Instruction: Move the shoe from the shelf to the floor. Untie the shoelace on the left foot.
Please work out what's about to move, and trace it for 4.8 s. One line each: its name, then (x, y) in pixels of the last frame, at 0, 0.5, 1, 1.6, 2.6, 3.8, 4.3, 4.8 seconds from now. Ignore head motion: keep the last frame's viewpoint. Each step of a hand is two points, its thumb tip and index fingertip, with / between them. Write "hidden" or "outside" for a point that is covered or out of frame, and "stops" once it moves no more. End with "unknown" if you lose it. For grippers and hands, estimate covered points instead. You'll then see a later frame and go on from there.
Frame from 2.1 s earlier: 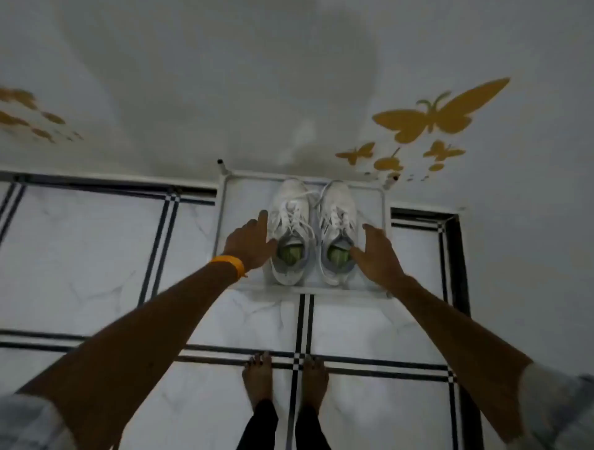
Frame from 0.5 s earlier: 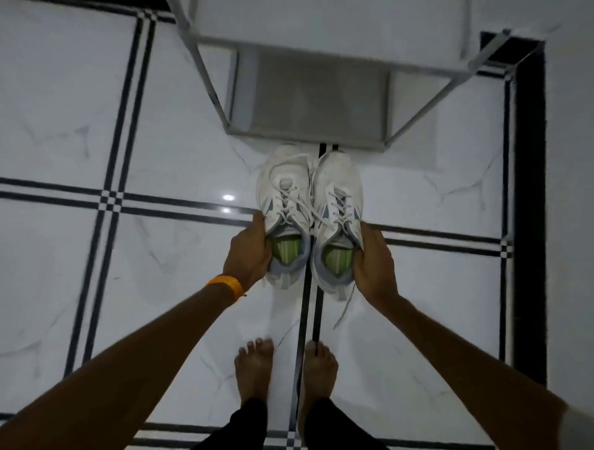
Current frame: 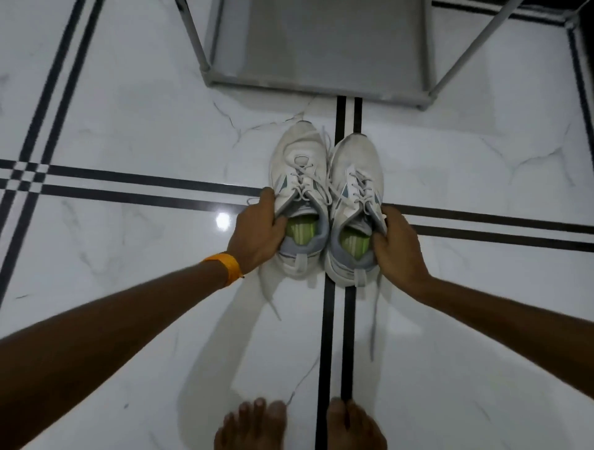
white sneaker with green insole: (300, 198) (300, 209) (302, 213) (298, 214) (300, 232) (300, 225) (299, 234) (298, 209)
white sneaker with green insole: (355, 210) (353, 235) stops
left hand: (283, 211)/(278, 198) (287, 192)/(286, 194) (288, 195)/(276, 210) (299, 206)/(275, 213) (343, 149)/(311, 151) (325, 125)/(309, 136) (317, 107)/(311, 134) (226, 189)/(219, 185)
right hand: (372, 229)/(371, 211) (332, 200)/(323, 196) (328, 196)/(331, 204) (307, 211)/(335, 218) (329, 91)/(342, 90) (343, 107)/(336, 106) (314, 137)/(323, 141) (388, 192)/(400, 198)

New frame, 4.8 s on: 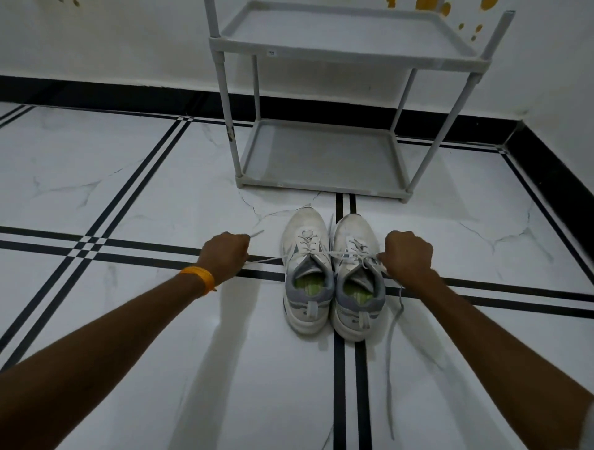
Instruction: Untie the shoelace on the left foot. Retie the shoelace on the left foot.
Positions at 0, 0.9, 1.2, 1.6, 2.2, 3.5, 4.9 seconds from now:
left hand: (247, 252)/(241, 249) (287, 268)/(283, 258) (277, 265)/(287, 258) (279, 267)/(287, 258) (280, 230)/(291, 244) (312, 236)/(308, 230) (308, 243)/(311, 239)
right hand: (383, 254)/(393, 257) (347, 264)/(342, 259) (340, 267)/(341, 264) (309, 239)/(302, 243) (301, 240)/(309, 234) (305, 254)/(304, 228) (318, 245)/(313, 248)

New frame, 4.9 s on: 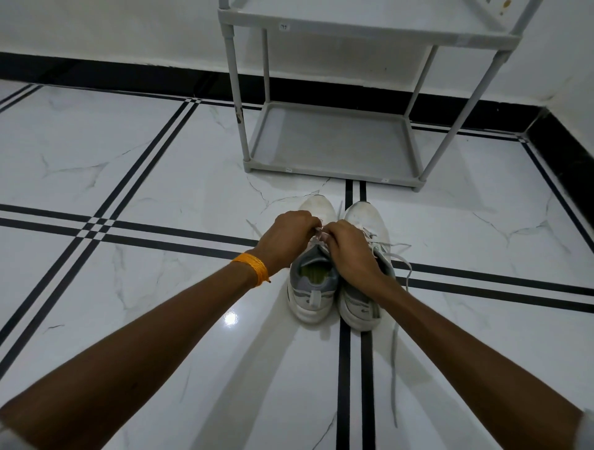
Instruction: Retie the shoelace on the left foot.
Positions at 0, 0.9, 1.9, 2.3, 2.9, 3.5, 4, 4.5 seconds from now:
white sneaker with green insole: (313, 260) (315, 254) (316, 253) (317, 255) (318, 257) (319, 256) (314, 260) (275, 257)
left hand: (317, 229)/(319, 225) (295, 228)/(292, 239) (271, 235)/(270, 230) (272, 239)/(265, 239) (282, 232)/(280, 225) (298, 255)/(303, 240) (286, 257)/(291, 246) (246, 242)/(252, 229)
right hand: (327, 232)/(322, 235) (353, 244)/(360, 248) (368, 247)/(368, 241) (371, 249)/(370, 247) (364, 238)/(368, 230) (345, 256)/(342, 252) (344, 266)/(341, 260) (308, 253)/(308, 261)

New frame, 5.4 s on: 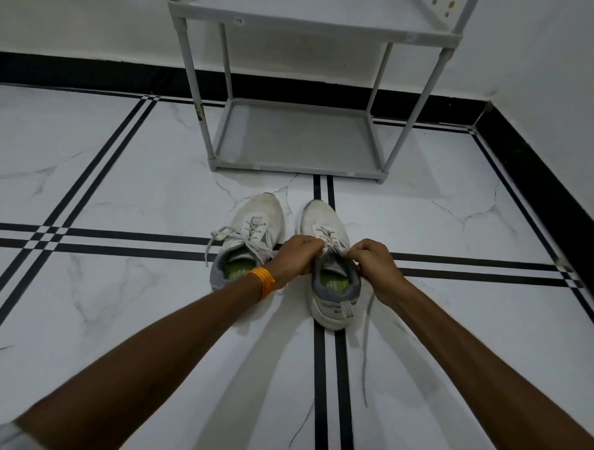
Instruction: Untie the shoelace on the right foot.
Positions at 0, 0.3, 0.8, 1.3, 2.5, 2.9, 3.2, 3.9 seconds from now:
white sneaker with green insole: (329, 263) (323, 265) (318, 260) stops
left hand: (319, 246)/(311, 256) (319, 257)/(303, 248) (313, 254)/(298, 254) (322, 227)/(304, 232) (337, 200)/(337, 195) (316, 169)/(314, 153) (329, 197)/(324, 203) (300, 177)/(293, 183)
right hand: (346, 255)/(351, 258) (326, 262)/(346, 264) (324, 261)/(341, 260) (336, 199)/(354, 213) (342, 127)/(340, 148) (349, 131)/(338, 131) (338, 186)/(334, 190) (364, 173)/(364, 182)

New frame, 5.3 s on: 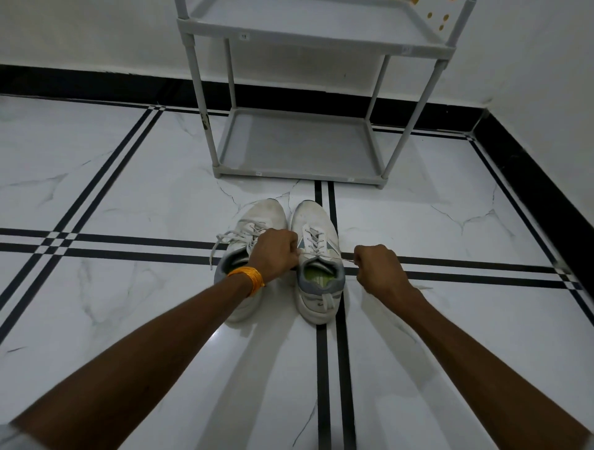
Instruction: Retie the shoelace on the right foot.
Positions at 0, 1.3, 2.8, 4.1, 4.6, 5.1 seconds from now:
left hand: (298, 250)/(289, 254) (308, 230)/(300, 240) (328, 230)/(315, 224) (325, 241)/(330, 234) (317, 237)/(326, 244) (302, 234)/(308, 227)
right hand: (368, 266)/(361, 263) (314, 234)/(314, 231) (329, 235)/(327, 234) (330, 244)/(331, 244) (326, 244)/(327, 220) (345, 236)/(351, 240)

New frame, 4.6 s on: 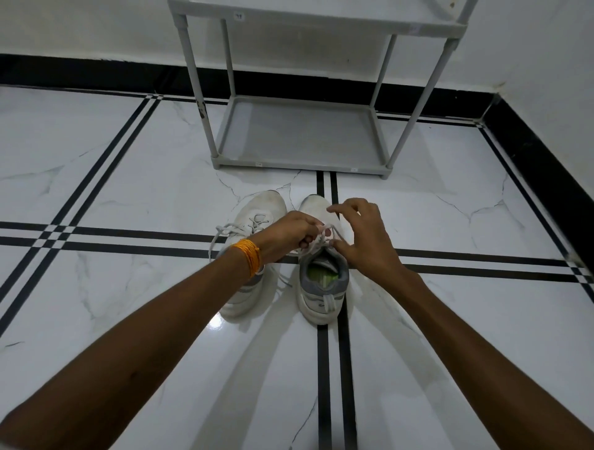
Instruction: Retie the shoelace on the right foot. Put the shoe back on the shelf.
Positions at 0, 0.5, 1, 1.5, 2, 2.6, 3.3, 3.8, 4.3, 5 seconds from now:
white sneaker with green insole: (249, 237) (249, 237) (249, 237) (249, 237) (249, 237) (249, 237) (249, 237) (240, 261) (265, 239) outside
white sneaker with green insole: (322, 259) (321, 259) (321, 258) (322, 258) (320, 258) (321, 259) (322, 257) (321, 258) (315, 242) (393, 69)
left hand: (318, 230)/(327, 237) (303, 228)/(309, 220) (282, 244)/(274, 242) (276, 237)/(272, 236) (302, 228)/(310, 206) (309, 249)/(313, 244) (292, 252)/(297, 250) (257, 248)/(263, 215) (253, 246)/(250, 233) (275, 78)/(257, 40)
right hand: (327, 238)/(329, 213) (347, 229)/(353, 233) (368, 259)/(371, 266) (371, 263)/(374, 267) (356, 246)/(363, 233) (338, 245)/(343, 251) (344, 256)/(348, 253) (332, 267)/(342, 251) (333, 250)/(332, 249) (455, 96)/(428, 90)

